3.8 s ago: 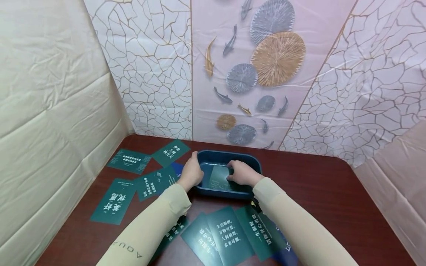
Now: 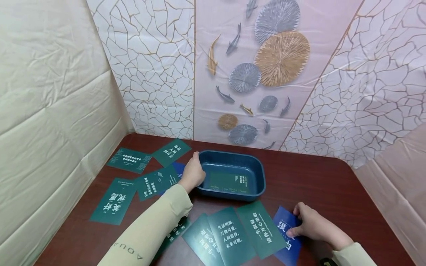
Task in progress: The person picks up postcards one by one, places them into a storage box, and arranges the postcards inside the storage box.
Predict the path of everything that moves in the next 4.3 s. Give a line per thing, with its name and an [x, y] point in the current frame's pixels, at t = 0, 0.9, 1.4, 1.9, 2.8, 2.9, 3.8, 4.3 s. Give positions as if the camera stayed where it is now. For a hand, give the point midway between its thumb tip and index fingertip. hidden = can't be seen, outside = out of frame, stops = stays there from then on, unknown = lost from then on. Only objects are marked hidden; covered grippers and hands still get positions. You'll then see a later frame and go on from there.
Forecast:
blue postcard: [287, 234] [300, 217] [304, 210] [305, 204] [304, 194] [305, 191] [267, 164] [251, 165]
right hand: [294, 222] [310, 206] [316, 194] [316, 187] [316, 178] [317, 175] [282, 143] [258, 148]

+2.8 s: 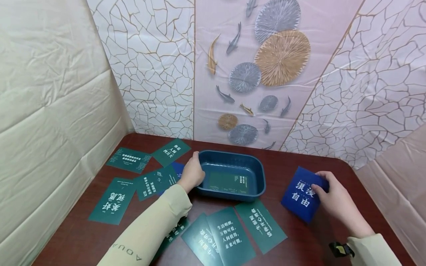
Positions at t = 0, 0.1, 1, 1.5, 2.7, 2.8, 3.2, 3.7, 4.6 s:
blue postcard: [304, 194] [306, 191] [267, 164] [252, 165] [242, 175] [239, 175] [236, 175] [226, 179] [225, 182]
right hand: [317, 179] [318, 175] [282, 143] [259, 148] [246, 164] [245, 165] [241, 166] [230, 171] [227, 176]

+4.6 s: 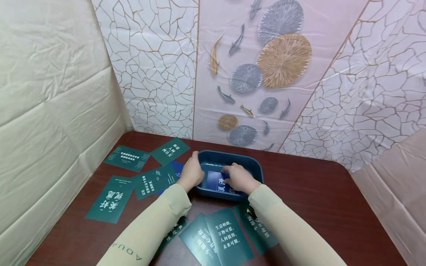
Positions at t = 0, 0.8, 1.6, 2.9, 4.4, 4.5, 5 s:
green postcard with two text columns: [257, 226] [257, 226] [257, 226] [258, 225] [268, 225] [271, 224] [285, 217]
right hand: [226, 176] [234, 175] [269, 211] [268, 223] [279, 223] [283, 221] [299, 207]

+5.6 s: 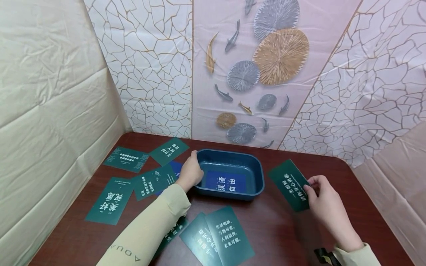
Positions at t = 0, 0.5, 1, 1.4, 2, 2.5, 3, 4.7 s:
green postcard with two text columns: [292, 185] [289, 170] [278, 163] [261, 161] [239, 161] [230, 166] [228, 170] [225, 181]
right hand: [310, 184] [308, 172] [297, 165] [279, 161] [255, 160] [245, 163] [241, 164] [234, 174]

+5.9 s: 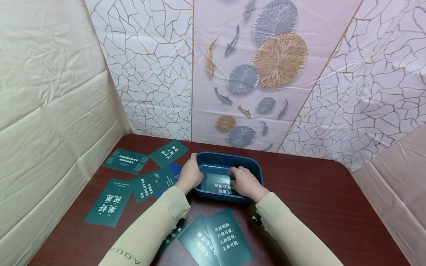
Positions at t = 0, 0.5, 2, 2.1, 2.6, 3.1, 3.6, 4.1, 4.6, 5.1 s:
green postcard with four text lines: [228, 238] [228, 238] [228, 238] [228, 238] [228, 238] [228, 239] [233, 239] [239, 240] stops
right hand: [233, 177] [233, 178] [244, 205] [243, 206] [236, 223] [235, 234] [244, 240] [246, 240] [250, 245] [251, 244]

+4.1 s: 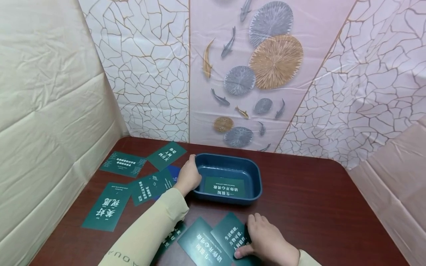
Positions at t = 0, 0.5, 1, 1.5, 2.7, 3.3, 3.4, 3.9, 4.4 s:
green postcard with four text lines: [238, 241] [238, 241] [239, 242] [243, 239] [244, 227] [243, 224] [243, 223] [243, 222] [244, 214]
right hand: [245, 241] [249, 245] [250, 244] [252, 240] [252, 215] [253, 211] [253, 211] [253, 211] [255, 204]

